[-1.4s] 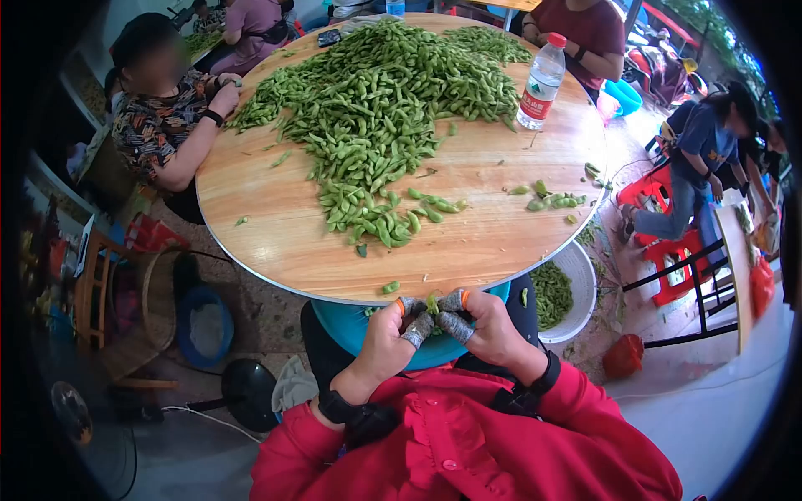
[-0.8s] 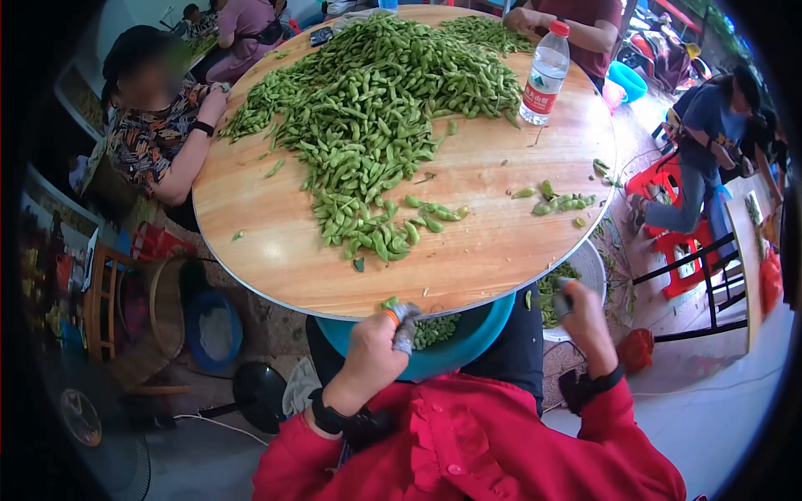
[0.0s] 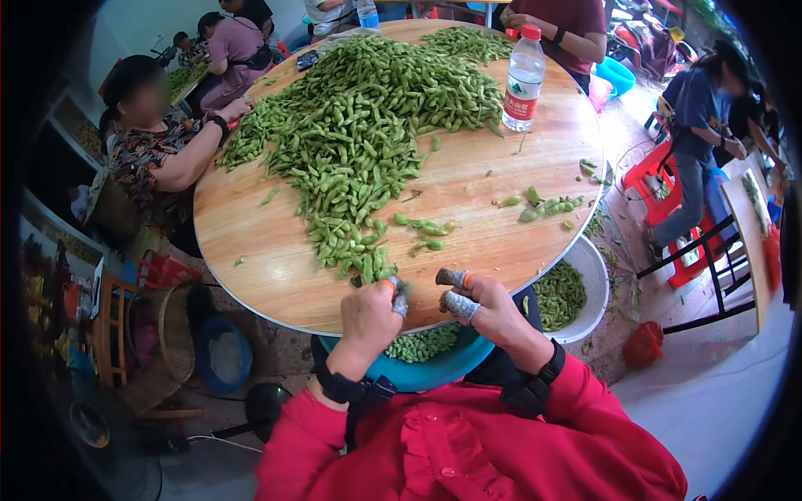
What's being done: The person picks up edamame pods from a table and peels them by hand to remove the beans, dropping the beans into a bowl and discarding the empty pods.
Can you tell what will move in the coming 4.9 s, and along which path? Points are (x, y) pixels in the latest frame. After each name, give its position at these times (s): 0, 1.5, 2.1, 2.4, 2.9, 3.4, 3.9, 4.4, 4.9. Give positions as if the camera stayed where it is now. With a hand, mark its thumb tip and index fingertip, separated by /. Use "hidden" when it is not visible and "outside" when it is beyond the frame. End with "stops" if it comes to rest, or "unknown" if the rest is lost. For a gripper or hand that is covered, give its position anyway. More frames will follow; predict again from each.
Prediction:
green edamame pod: hidden (432, 317) (423, 327) (424, 333) (420, 326) (474, 319) hidden hidden hidden
left hand: (401, 295)/(395, 289) (414, 337)/(416, 325) (429, 330)/(427, 329) (415, 331)/(419, 339) (419, 331)/(421, 333) (411, 326)/(420, 314) (417, 252)/(415, 242) (418, 322)/(415, 306) (430, 336)/(427, 320)
right hand: (446, 299)/(443, 282) (443, 312)/(437, 318) (432, 329)/(428, 327) (438, 332)/(430, 330) (430, 330)/(427, 327) (489, 316)/(485, 312) (528, 304)/(525, 293) (443, 316)/(436, 320) (447, 322)/(442, 331)

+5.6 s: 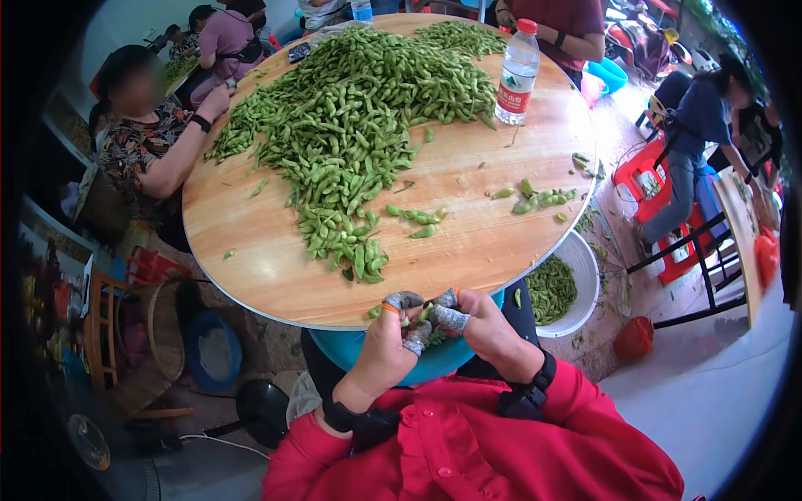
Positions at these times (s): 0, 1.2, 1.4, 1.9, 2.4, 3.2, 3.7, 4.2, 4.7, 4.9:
green edamame pod: (425, 313) (426, 338) hidden hidden hidden hidden hidden hidden hidden hidden
green edamame pod: (424, 232) (424, 232) (424, 232) (424, 232) (424, 232) (431, 268) (459, 301) (520, 283) hidden hidden
yellowish edamame pod: (427, 218) (427, 218) (427, 218) (437, 230) (428, 228) (428, 228) (428, 228) (428, 228) (427, 222) (441, 246)
left hand: (427, 326)/(423, 307) (414, 349)/(417, 334) (412, 314)/(418, 302) (423, 242)/(417, 232) (415, 325)/(417, 311) (413, 281)/(412, 269) (436, 313)/(430, 294) (430, 280)/(432, 265) (411, 227)/(410, 219) (431, 257)/(437, 261)
right hand: (433, 311)/(430, 316) (441, 337)/(436, 330) (545, 296)/(544, 293) (500, 293)/(496, 279) (470, 289)/(466, 273) (450, 292)/(445, 277) (452, 309)/(447, 318) (516, 288)/(511, 287) (569, 278)/(573, 281) (535, 279)/(525, 271)

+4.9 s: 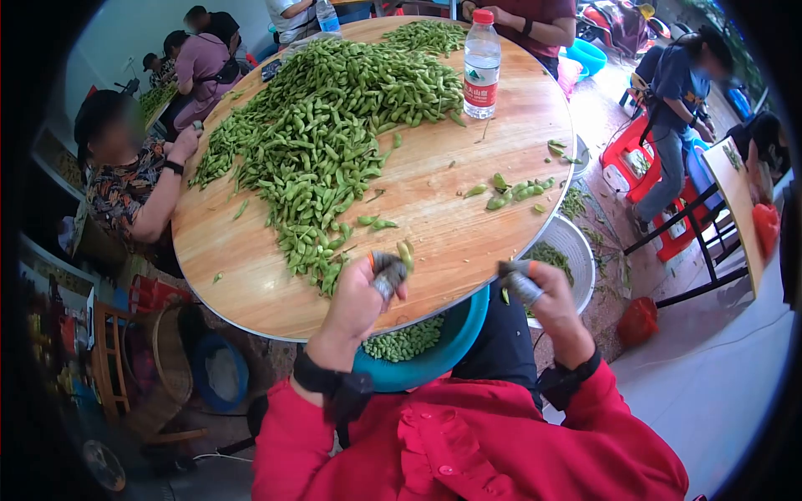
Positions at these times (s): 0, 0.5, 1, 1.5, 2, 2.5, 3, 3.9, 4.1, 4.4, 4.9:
yellowish edamame pod: (405, 254) (389, 319) (386, 316) (383, 318) (380, 320) (376, 309) (381, 322) hidden hidden hidden hidden
left hand: (399, 265)/(406, 269) (390, 331)/(394, 334) (398, 333)/(397, 331) (386, 331)/(389, 322) (385, 329)/(388, 328) (377, 322)/(381, 321) (379, 328)/(385, 327) (390, 347)/(389, 335) (393, 318)/(391, 311) (386, 319)/(385, 315) (379, 325)/(383, 326)
right hand: (510, 277)/(500, 270) (408, 319)/(409, 329) (404, 315)/(401, 320) (402, 323)/(396, 323) (398, 324)/(393, 324) (389, 321)/(386, 319) (388, 328)/(379, 316) (532, 300)/(532, 288) (545, 302)/(550, 293) (543, 307)/(553, 300) (527, 311)/(530, 302)

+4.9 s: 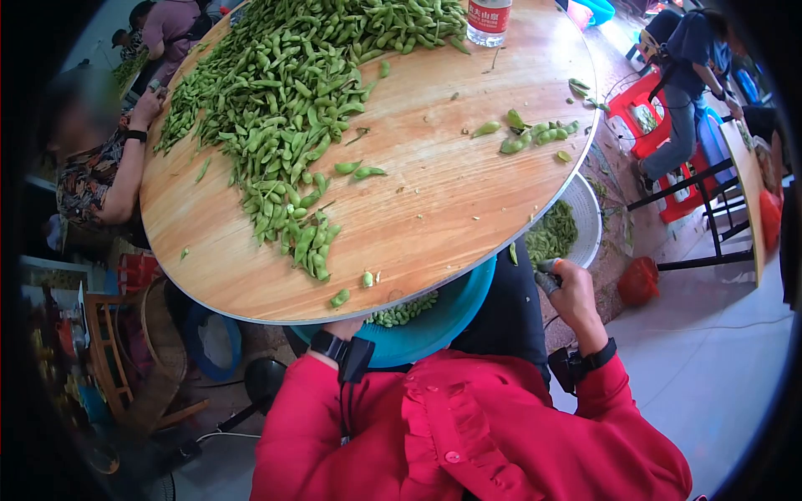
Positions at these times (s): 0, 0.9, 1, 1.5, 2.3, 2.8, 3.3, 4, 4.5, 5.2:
green edamame pod: (368, 172) (368, 172) (368, 172) (368, 172) (368, 172) (368, 172) (368, 172) (395, 299) (402, 299) (391, 309)
left hand: (370, 288)/(375, 288) (390, 326)/(388, 311) (382, 342)/(385, 330) (374, 273)/(364, 266) (409, 347)/(413, 337) (392, 346)/(405, 323) (354, 309)/(342, 294) (374, 316)/(376, 310) (385, 322)/(380, 309) (383, 331)/(384, 327)
right hand: (542, 277)/(545, 267) (568, 266)/(576, 250) (557, 269)/(562, 254) (484, 278)/(482, 253) (467, 207)/(464, 187) (396, 184)/(390, 174) (412, 245)/(411, 235) (409, 321)/(401, 322) (407, 321)/(405, 324) (399, 336)/(396, 334)

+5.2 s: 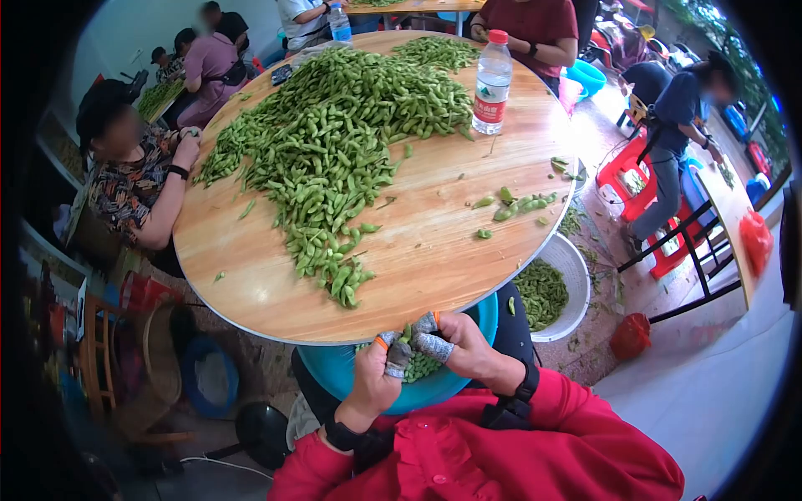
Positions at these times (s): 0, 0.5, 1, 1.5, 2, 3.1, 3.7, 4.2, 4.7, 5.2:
green edamame pod: (368, 228) (368, 228) (368, 228) (354, 248) (399, 291) (412, 326) (417, 327) (407, 332) (402, 338) (404, 345)
left hand: (404, 341)/(404, 339) (406, 351)/(414, 340) (422, 365)/(434, 348) (399, 360)/(403, 348) (396, 301)/(392, 285) (412, 338)/(410, 318) (408, 339)/(403, 321) (407, 347)/(403, 322) (398, 339)/(403, 335) (409, 353)/(407, 338)
right hand: (417, 342)/(414, 344) (422, 352)/(416, 342) (503, 279)/(501, 270) (388, 258)/(378, 253) (477, 291)/(473, 284) (427, 332)/(415, 326) (422, 333)/(415, 329) (417, 329)/(408, 328) (412, 344)/(411, 345) (414, 350)/(407, 345)

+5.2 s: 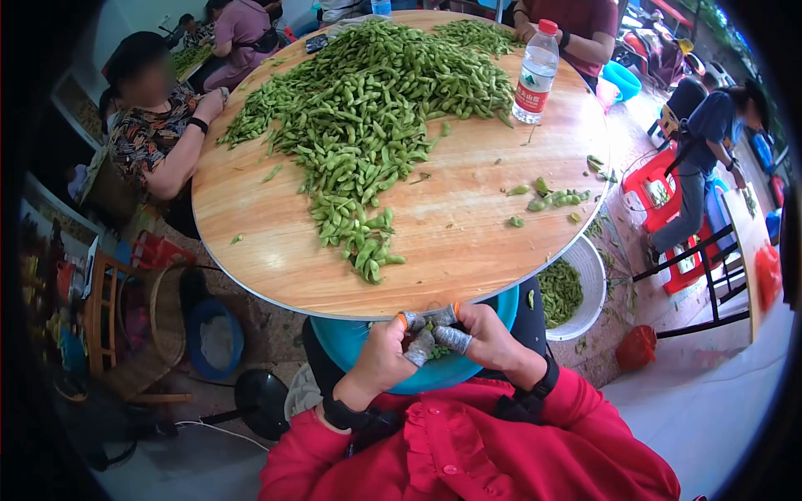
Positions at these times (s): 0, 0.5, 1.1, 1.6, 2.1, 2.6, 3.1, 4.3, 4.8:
green edamame pod: (429, 327) (445, 339) hidden hidden hidden hidden hidden hidden hidden
green edamame pod: hidden hidden hidden (425, 276) (435, 301) (439, 310) (439, 311) (434, 315) (433, 309)
left hand: (431, 336)/(430, 320) (434, 345)/(441, 329) (404, 260)/(395, 256) (422, 295)/(410, 268) (434, 317)/(437, 308) (429, 330)/(427, 311) (429, 332)/(426, 310) (440, 337)/(439, 319) (433, 326)/(429, 318)
right hand: (437, 333)/(429, 327) (462, 341)/(464, 335) (516, 226)/(509, 214) (459, 284)/(440, 272) (450, 291)/(440, 283) (452, 310)/(445, 314) (450, 307)/(445, 314) (458, 303)/(444, 304) (452, 307)/(443, 319)

